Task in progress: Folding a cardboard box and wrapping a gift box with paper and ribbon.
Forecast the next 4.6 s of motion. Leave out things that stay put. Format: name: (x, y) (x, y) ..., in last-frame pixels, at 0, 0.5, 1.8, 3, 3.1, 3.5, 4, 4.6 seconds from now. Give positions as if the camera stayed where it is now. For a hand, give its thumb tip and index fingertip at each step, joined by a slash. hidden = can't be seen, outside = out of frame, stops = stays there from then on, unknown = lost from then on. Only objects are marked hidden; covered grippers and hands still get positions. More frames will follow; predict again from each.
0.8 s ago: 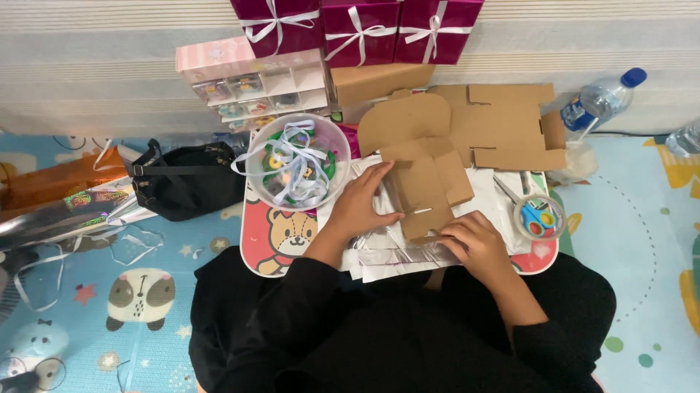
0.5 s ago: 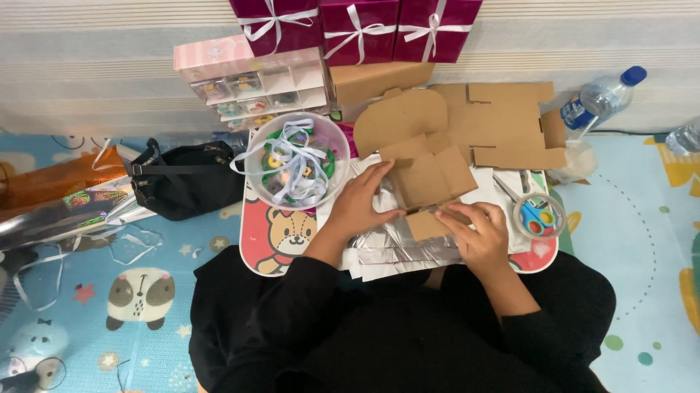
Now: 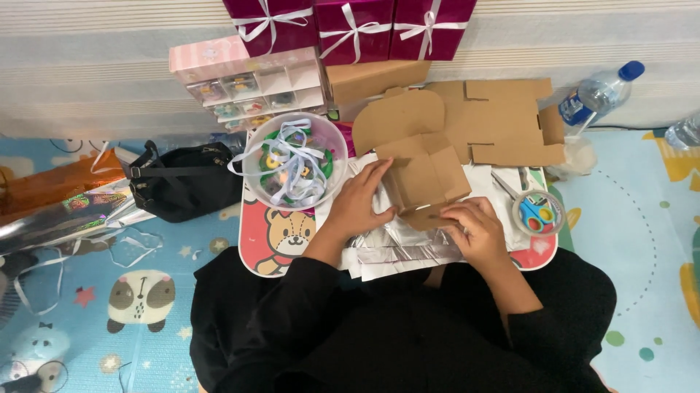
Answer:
small brown cardboard folding box: (416, 171) (416, 176) (417, 181) (406, 181) (407, 180) (410, 182) (414, 181) (410, 189)
left hand: (393, 214)/(393, 159) (402, 210)/(390, 161) (399, 207)/(400, 176) (394, 193)/(381, 154) (384, 163)/(367, 137) (392, 170)/(382, 149) (389, 160)/(393, 136) (386, 177)/(384, 179)
right hand: (441, 221)/(440, 214) (468, 189)/(465, 173) (457, 196)/(450, 190) (430, 216)/(434, 190) (429, 218)/(437, 192) (430, 217)/(434, 193) (428, 221)/(436, 193) (435, 214)/(438, 186)

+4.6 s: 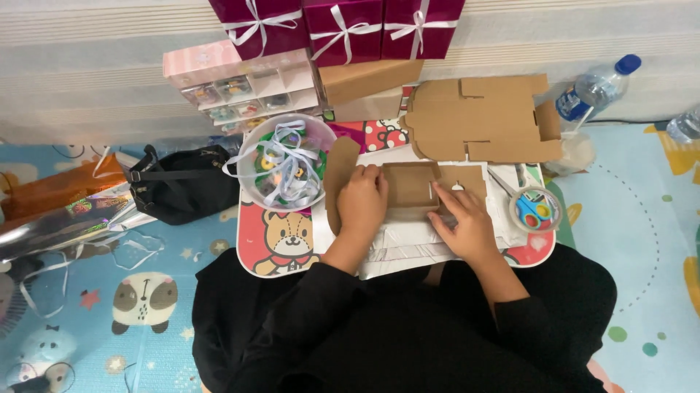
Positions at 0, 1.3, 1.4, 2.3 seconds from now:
left hand: (380, 177)/(379, 179) (411, 222)/(375, 164) stops
right hand: (430, 214)/(432, 186) (427, 206)/(436, 169) (422, 209)/(428, 173) (459, 196)/(477, 169)

